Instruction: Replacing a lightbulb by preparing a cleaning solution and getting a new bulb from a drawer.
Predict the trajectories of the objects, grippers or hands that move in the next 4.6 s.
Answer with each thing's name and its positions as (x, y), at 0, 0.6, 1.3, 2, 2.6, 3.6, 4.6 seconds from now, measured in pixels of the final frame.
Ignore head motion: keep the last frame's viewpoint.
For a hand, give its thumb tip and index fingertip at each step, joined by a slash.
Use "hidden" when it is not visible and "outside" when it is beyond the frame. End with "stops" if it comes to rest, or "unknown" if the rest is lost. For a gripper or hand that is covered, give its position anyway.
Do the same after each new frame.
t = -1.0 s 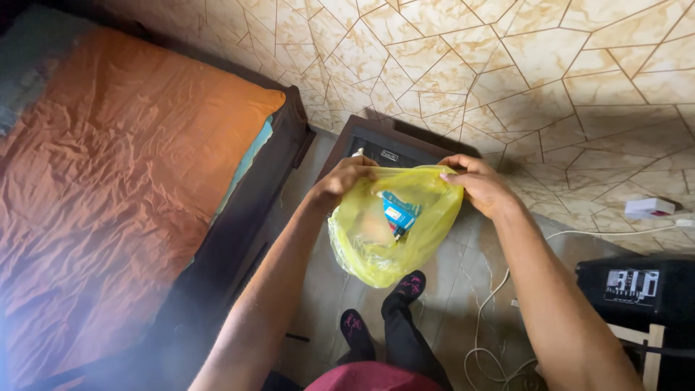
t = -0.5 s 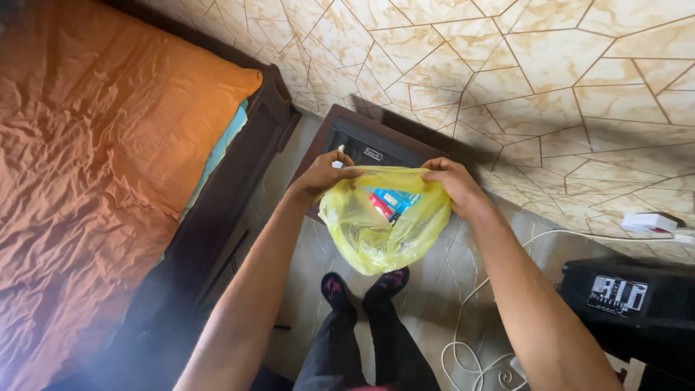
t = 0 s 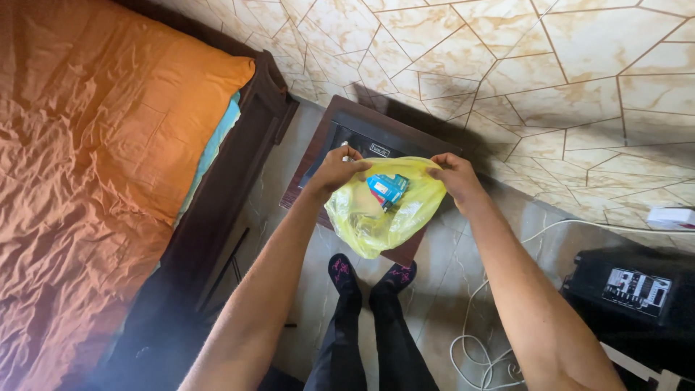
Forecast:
yellow plastic bag: (384, 206) (394, 187) (411, 185) (413, 178) (414, 174) (414, 170) (422, 172)
blue LED bulb box: (387, 190) (391, 176) (396, 174) (401, 166) (408, 166) (413, 168) (419, 166)
left hand: (370, 166)/(362, 166) (381, 157)/(370, 156) (379, 154)/(369, 148) (378, 152)/(371, 147) (375, 145)/(366, 141) (364, 167)/(354, 138) (377, 154)/(370, 145)
right hand: (428, 171)/(429, 164) (422, 158)/(427, 149) (406, 182)/(412, 183) (399, 172)/(417, 155) (405, 170)/(423, 146) (410, 163)/(414, 153) (406, 171)/(418, 145)

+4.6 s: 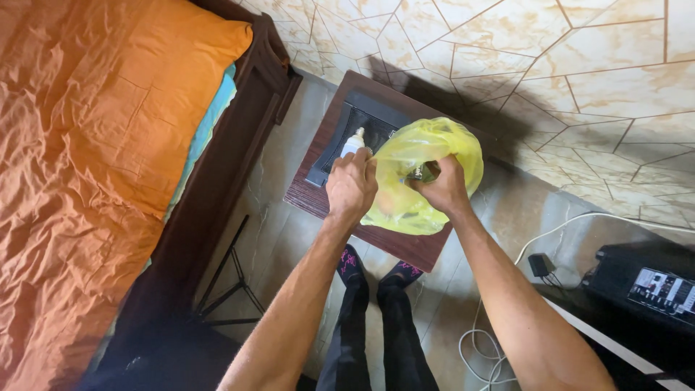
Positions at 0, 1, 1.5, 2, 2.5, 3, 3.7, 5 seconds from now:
yellow plastic bag: (421, 176) (422, 177) (422, 176) (418, 169) (413, 174) (407, 194) stops
blue LED bulb box: (419, 175) (423, 166) (422, 169) (421, 173) (423, 184) (424, 186) (438, 178) (423, 349)
left hand: (376, 164)/(368, 153) (382, 191)/(361, 161) (385, 191)/(366, 178) (380, 179)/(363, 166) (370, 163)/(364, 167) (364, 161)/(349, 151) (391, 153)/(397, 146) (372, 334)/(383, 300)
right hand: (406, 179)/(418, 152) (414, 170)/(430, 142) (412, 167)/(434, 144) (413, 172)/(432, 150) (427, 190)/(429, 155) (436, 197)/(426, 153) (461, 191)/(444, 125) (491, 377)/(442, 252)

